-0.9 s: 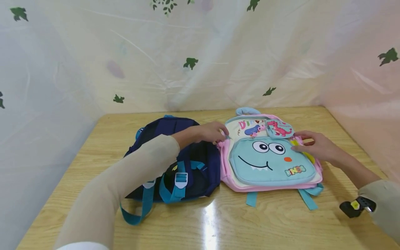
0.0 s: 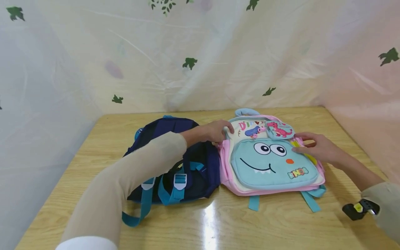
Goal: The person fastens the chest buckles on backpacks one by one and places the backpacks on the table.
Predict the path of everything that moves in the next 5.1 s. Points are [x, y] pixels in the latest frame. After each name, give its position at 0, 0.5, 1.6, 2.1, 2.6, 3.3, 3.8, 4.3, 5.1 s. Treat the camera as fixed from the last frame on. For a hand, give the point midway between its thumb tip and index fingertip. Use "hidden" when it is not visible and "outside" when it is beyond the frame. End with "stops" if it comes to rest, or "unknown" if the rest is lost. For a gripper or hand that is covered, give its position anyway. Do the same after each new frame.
pink and light blue cartoon backpack: [271, 153] [271, 152] [265, 145] [262, 144] [260, 144] [260, 144] [261, 140] [262, 136] [277, 136]
left hand: [228, 138] [230, 135] [233, 118] [226, 104] [223, 101] [226, 100] [236, 92] [242, 88] [256, 90]
right hand: [294, 143] [294, 142] [291, 136] [288, 137] [285, 139] [283, 140] [277, 139] unknown

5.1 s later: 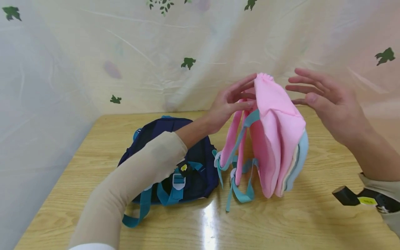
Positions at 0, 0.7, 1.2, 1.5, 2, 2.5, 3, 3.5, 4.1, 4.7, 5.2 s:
pink and light blue cartoon backpack: [275, 135] [291, 135] [297, 134] [303, 133] [301, 132] [289, 136] [280, 141] [280, 146] [276, 149] stops
left hand: [254, 90] [268, 109] [250, 110] [240, 115] [236, 124] [237, 135] [236, 140] [234, 140] [233, 141] [232, 146] [237, 137]
right hand: [299, 84] [303, 92] [320, 91] [332, 90] [337, 91] [330, 103] [317, 113] [312, 127] [310, 140] [310, 141] [304, 131]

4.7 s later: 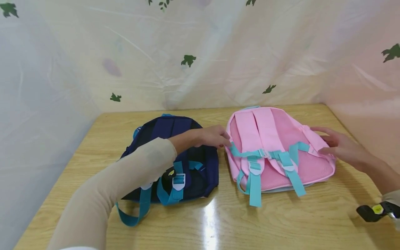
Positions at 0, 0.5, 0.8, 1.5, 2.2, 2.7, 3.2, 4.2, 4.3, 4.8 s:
left hand: [233, 146] [238, 136] [246, 143] [248, 147] [257, 152] [257, 154] [259, 156] [255, 154] stops
right hand: [312, 140] [307, 131] [290, 136] [283, 145] [275, 155] [280, 155] [278, 158] [273, 161] stops

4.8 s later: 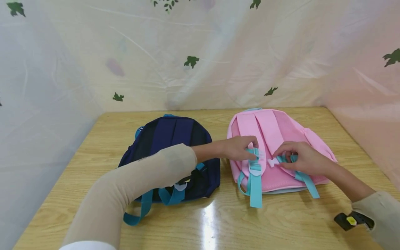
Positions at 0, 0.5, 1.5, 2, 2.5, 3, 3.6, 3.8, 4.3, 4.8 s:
right hand: [277, 162] [278, 161] [277, 154] [275, 153] stops

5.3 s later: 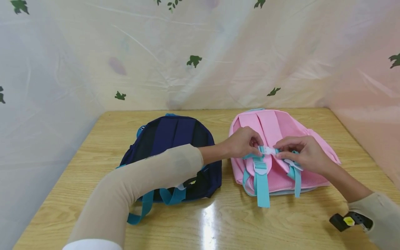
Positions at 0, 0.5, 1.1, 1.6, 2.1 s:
left hand: [263, 151] [263, 152] [262, 154] [256, 150] [240, 141]

